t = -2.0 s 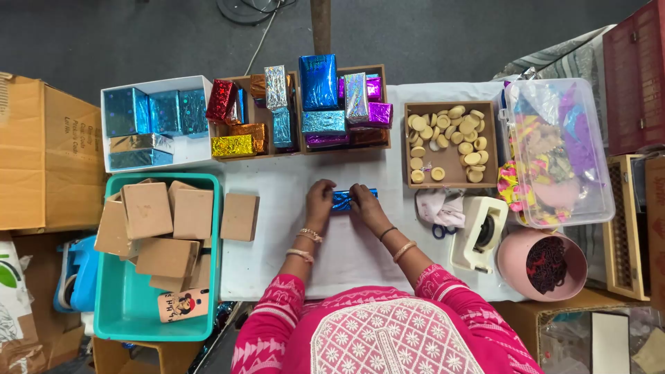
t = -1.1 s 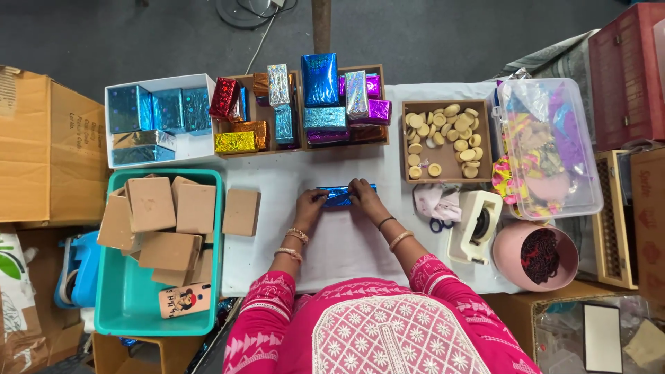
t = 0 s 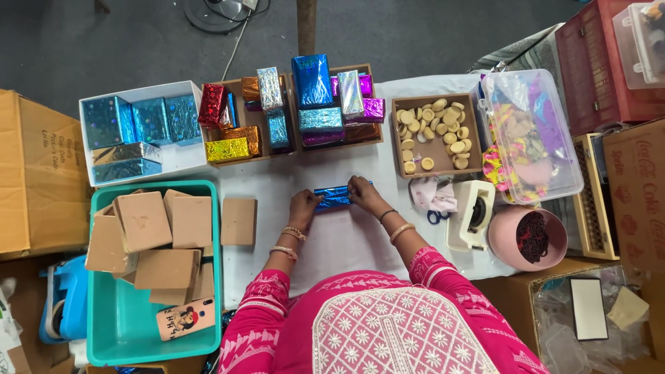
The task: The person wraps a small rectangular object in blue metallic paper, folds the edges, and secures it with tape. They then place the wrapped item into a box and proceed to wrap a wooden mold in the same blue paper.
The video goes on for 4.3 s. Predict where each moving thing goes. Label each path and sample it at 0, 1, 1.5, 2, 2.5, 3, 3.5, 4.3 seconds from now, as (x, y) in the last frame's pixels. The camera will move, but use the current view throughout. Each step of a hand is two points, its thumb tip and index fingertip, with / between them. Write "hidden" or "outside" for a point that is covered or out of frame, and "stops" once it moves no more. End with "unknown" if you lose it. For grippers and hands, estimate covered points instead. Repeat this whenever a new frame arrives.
left hand: (323, 196)/(314, 200) (330, 195)/(330, 192) (341, 215)/(345, 207) (342, 214)/(344, 196) (348, 215)/(346, 191) (348, 213)/(346, 192) (346, 209)/(343, 187) (346, 209)/(345, 186)
right hand: (350, 197)/(351, 189) (351, 195)/(349, 190) (350, 196)/(349, 190) (351, 195)/(349, 190) (351, 193)/(352, 185) (386, 207)/(388, 203) (482, 241)/(484, 240) (478, 235)/(479, 237)

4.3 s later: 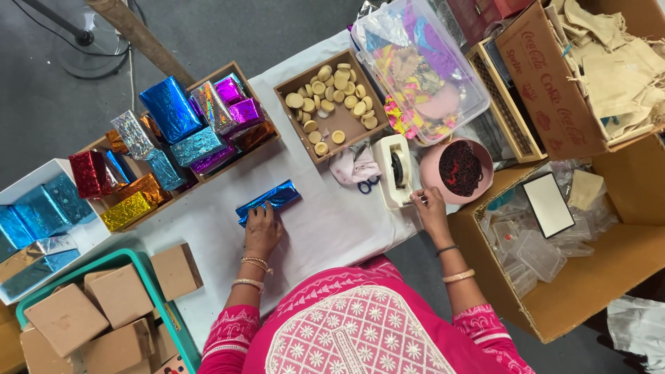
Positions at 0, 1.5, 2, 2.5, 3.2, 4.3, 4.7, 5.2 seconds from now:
left hand: (277, 222)/(266, 201) (283, 227)/(271, 207) (286, 229)/(274, 209) (286, 231)/(273, 209) (283, 229)/(272, 205) (274, 210)/(254, 192) (270, 201)/(266, 193) (270, 194)/(266, 192)
right hand: (410, 197)/(414, 197) (357, 233)/(359, 230) (280, 206)/(276, 202) (280, 201)/(274, 195) (295, 179)/(297, 173) (279, 205)/(270, 186) (276, 211)/(268, 191) (277, 197)/(276, 183)

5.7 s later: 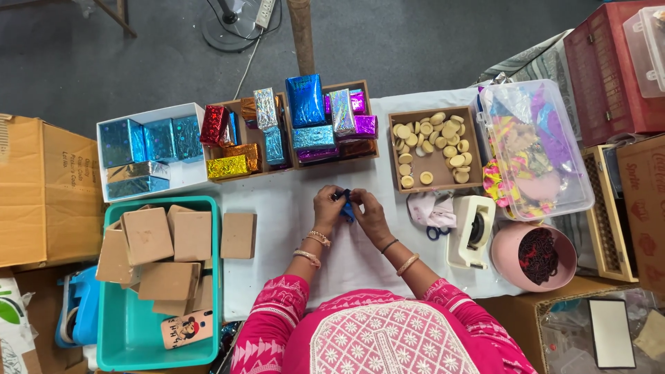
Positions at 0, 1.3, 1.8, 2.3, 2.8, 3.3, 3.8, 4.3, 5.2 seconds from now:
left hand: (344, 195)/(342, 191) (347, 208)/(347, 199) (345, 214)/(348, 198) (345, 214)/(348, 199) (344, 214)/(348, 200) (340, 206)/(345, 191) (338, 212)/(345, 200) (338, 206)/(342, 195) (341, 203)/(344, 197)

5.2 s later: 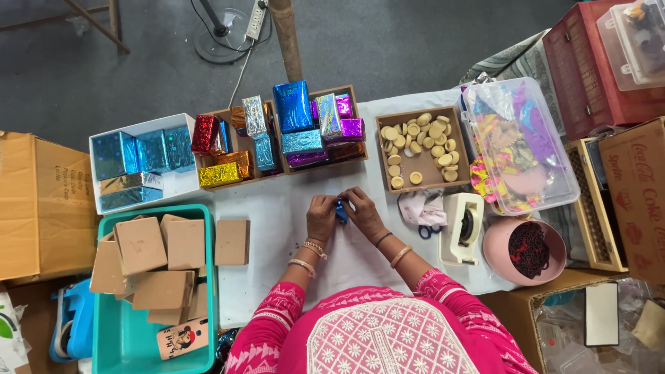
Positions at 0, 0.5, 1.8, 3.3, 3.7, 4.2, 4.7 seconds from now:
right hand: (343, 203)/(340, 195) (343, 202)/(341, 196) (344, 203)/(342, 198) (450, 257)/(453, 245) (470, 253)/(472, 247) (466, 247)/(469, 247) (469, 252)/(470, 252)

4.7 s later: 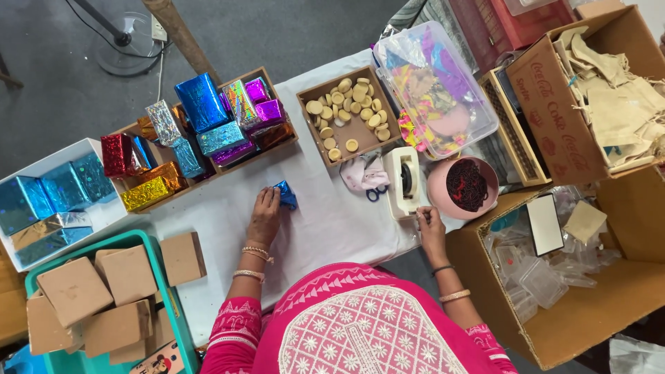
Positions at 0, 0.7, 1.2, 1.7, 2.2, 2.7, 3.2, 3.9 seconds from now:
right hand: (418, 213)/(419, 212) (415, 220)/(416, 221) (416, 224)/(418, 224) (418, 223)/(419, 224) (334, 213)/(337, 211) (279, 190)/(284, 188) (281, 193)/(282, 183) (283, 197)/(283, 182)

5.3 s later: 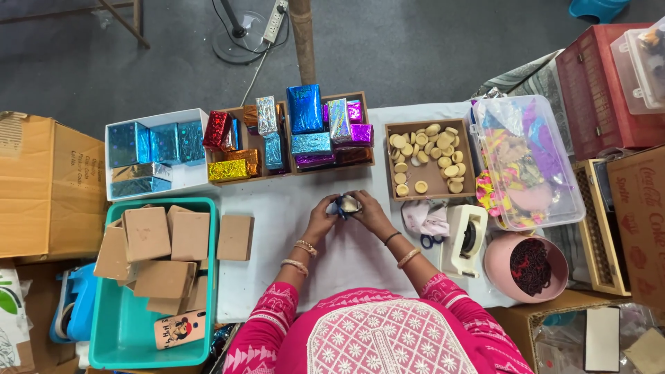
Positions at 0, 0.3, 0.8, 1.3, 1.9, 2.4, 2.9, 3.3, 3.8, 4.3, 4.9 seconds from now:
left hand: (340, 214)/(339, 194) (334, 215)/(340, 193) (338, 213)/(338, 194) (340, 212)/(339, 195) (341, 209)/(336, 192) (338, 209)/(338, 192) (340, 203)/(337, 197) (339, 202)/(337, 197) (338, 202)/(337, 196) (339, 202)/(337, 198) (334, 197)/(334, 192)
right hand: (347, 214)/(346, 193) (348, 210)/(346, 196) (347, 200)/(346, 192) (351, 194)/(346, 188) (340, 209)/(341, 203) (348, 197)/(348, 191) (345, 209)/(353, 189) (346, 204)/(350, 190) (352, 201)/(358, 190) (346, 205)/(353, 193) (346, 209)/(343, 201)

